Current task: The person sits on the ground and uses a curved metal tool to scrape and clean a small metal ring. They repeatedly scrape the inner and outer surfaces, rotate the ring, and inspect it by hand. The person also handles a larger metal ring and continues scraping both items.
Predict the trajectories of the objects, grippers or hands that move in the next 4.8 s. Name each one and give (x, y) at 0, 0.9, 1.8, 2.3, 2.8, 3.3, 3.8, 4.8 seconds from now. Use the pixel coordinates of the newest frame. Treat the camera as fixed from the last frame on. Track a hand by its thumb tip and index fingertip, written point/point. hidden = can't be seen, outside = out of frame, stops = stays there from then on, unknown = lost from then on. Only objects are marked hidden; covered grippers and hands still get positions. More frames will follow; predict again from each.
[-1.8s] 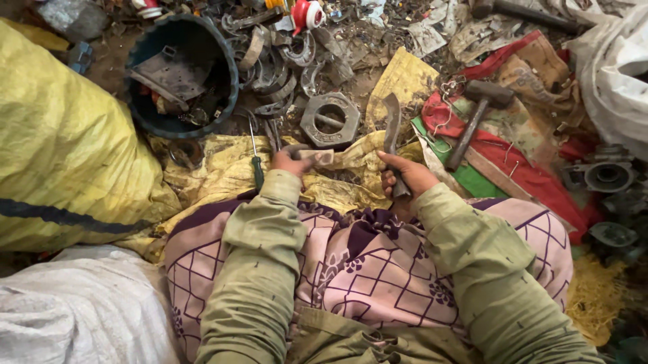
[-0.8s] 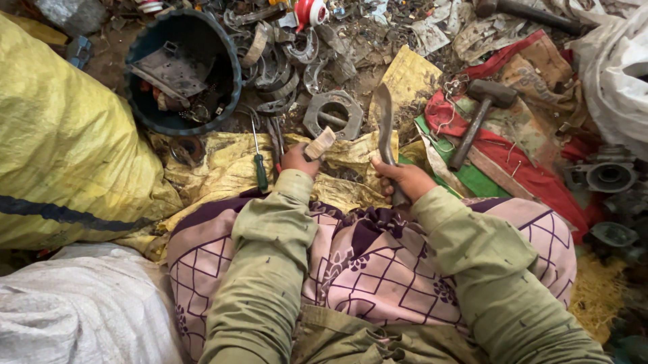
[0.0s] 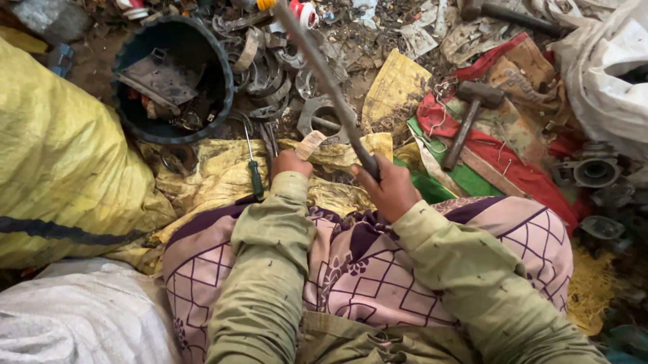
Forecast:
curved metal blade tool: (329, 86) (329, 102) (328, 135) (370, 130) (375, 145) (370, 142) stops
small half-ring metal brake shoe: (309, 146) (310, 147) (305, 147) (278, 121) (278, 121) (278, 121) hidden hidden
left hand: (303, 161)/(298, 157) (301, 164)/(296, 160) (301, 160)/(294, 156) (308, 140)/(300, 135) (305, 151)/(294, 137) (286, 147)/(280, 130) (287, 120)/(291, 102) (277, 113)/(277, 105)
right hand: (355, 174)/(372, 179) (360, 169)/(377, 173) (352, 179)/(369, 186) (365, 165)/(370, 181) (355, 188)/(368, 169) (340, 186)/(344, 181) (332, 185)/(340, 186) (333, 194)/(341, 191)

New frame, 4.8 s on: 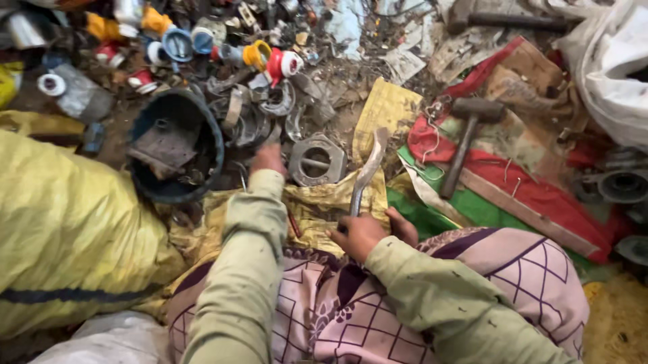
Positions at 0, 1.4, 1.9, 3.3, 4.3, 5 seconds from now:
larger metal ring with brown lining (brake shoe pair): (243, 112) (244, 108) (289, 219) (323, 222) (320, 218) (319, 229)
left hand: (278, 153)/(277, 146) (229, 109)/(223, 105) (250, 225)/(257, 205) (309, 268)/(297, 214) (319, 254)/(304, 217) (311, 254)/(309, 227)
right hand: (328, 234)/(340, 227) (329, 243)/(342, 240) (350, 233)/(362, 223) (336, 230)/(341, 215) (337, 232)/(337, 211) (331, 237)/(336, 214)

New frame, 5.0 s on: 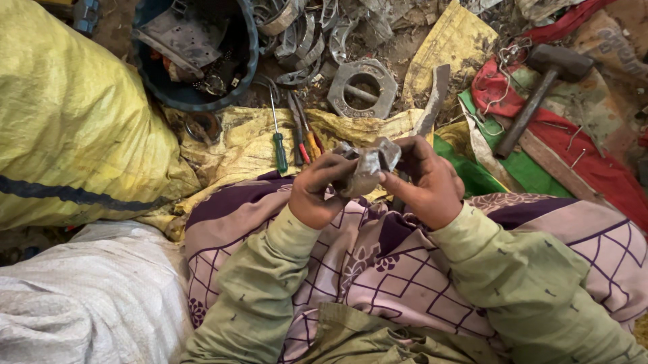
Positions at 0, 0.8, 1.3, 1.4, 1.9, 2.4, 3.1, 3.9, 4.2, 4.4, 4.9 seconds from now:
larger metal ring with brown lining (brake shoe pair): (364, 168) (361, 182) (383, 158) (381, 158) (381, 161) (347, 166) (361, 116) (356, 132) (357, 130) (352, 128) (343, 130)
left hand: (348, 193)/(357, 163) (317, 153)/(337, 158) (346, 164)/(350, 141) (357, 173)/(358, 149) (366, 191)/(356, 159) (339, 172)/(333, 148) (345, 133)/(335, 110) (342, 133)/(335, 114) (336, 127)/(335, 112) (334, 132)/(328, 119) (329, 139)/(322, 123)
right hand: (381, 178)/(390, 153) (382, 165)/(378, 152) (421, 134)/(406, 135) (423, 133)/(407, 135) (410, 143)/(405, 130) (378, 157)/(390, 138) (393, 168)/(412, 160) (393, 147)/(398, 156) (401, 147)/(404, 152) (399, 145)/(397, 150) (397, 143)/(394, 154)

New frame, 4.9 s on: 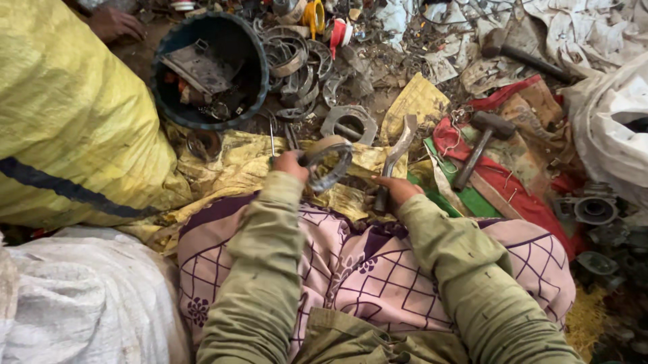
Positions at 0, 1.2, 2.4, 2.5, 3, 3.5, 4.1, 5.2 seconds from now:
curved metal blade tool: (394, 155) (394, 153) (387, 166) (389, 165) (404, 124) (371, 134) (415, 153) outside
larger metal ring with brown lining (brake shoe pair): (327, 163) (342, 151) (345, 144) (348, 143) stops
left hand: (315, 170)/(309, 156) (331, 163)/(321, 152) (319, 152)/(325, 130) (322, 150)/(326, 129) (330, 150)/(335, 133) (333, 142)/(340, 122) stops
right hand: (373, 177)/(370, 187) (375, 181)/(369, 186) (377, 188)/(372, 194) (375, 184)/(374, 192) (388, 178)/(390, 174) (378, 201)/(390, 192) (403, 163)/(407, 173) (512, 113)/(489, 126)

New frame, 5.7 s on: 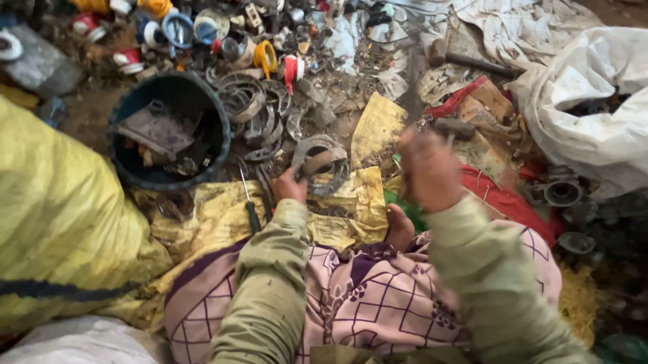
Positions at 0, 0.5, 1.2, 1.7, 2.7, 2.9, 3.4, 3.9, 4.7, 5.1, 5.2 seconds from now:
curved metal blade tool: (415, 91) (354, 141) (388, 167) (387, 164) (300, 158) (295, 162) (316, 135) (316, 171) (325, 136) (317, 141) (314, 147)
larger metal ring with brown lining (brake shoe pair): (322, 169) (319, 170) (318, 171) (311, 171) (291, 189) (293, 191) (299, 183) (316, 193) (292, 182) stops
left hand: (309, 174)/(300, 158) (303, 176)/(294, 160) (309, 181)/(292, 162) (349, 183)/(330, 166) (298, 194)/(289, 184) (300, 195)/(293, 186) (304, 185)/(296, 180) (310, 195)/(307, 192) (299, 182)/(291, 177) (302, 187)/(294, 189) (302, 189)/(294, 190)
right hand: (413, 156)/(404, 154) (363, 186)/(368, 208) (375, 186)/(384, 197) (370, 177)/(373, 186) (348, 210)/(358, 204) (341, 215)/(354, 215) (352, 201)/(369, 198) (349, 211)/(370, 214) (354, 194)/(370, 205) (350, 199)/(368, 209) (348, 201)/(367, 209)

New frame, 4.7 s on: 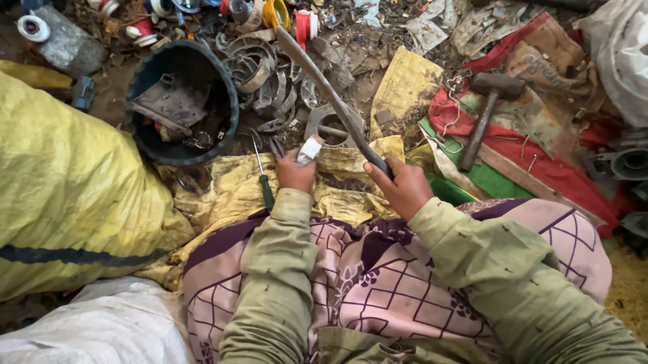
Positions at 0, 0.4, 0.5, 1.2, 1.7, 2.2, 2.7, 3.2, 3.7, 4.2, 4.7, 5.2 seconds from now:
curved metal blade tool: (336, 103) (328, 109) (325, 116) (319, 146) (337, 170) (385, 58) (305, 119) (308, 128) (363, 66) (372, 58) (279, 89) (389, 50)
larger metal ring with brown lining (brake shoe pair): (309, 153) (311, 158) (312, 156) (320, 159) (326, 177) (317, 154) (324, 156) (326, 152) (329, 143) stops
left hand: (316, 153)/(308, 148) (319, 158)/(311, 161) (319, 161)/(312, 162) (323, 164)/(314, 163) (325, 185)/(322, 180) (322, 160)/(314, 159) (337, 170)/(327, 154) (328, 160)/(323, 155) (327, 154)/(324, 150) (322, 156)/(320, 153) stops
right hand: (368, 168)/(387, 178) (364, 173)/(385, 183) (362, 175)/(384, 183) (364, 183)/(388, 183) (370, 190)/(393, 191) (395, 147)/(406, 152) (361, 175)/(382, 176) (364, 180)/(385, 181) (384, 167)/(399, 169) (387, 157)/(396, 159) (376, 177)/(392, 174) (397, 159)/(408, 160)

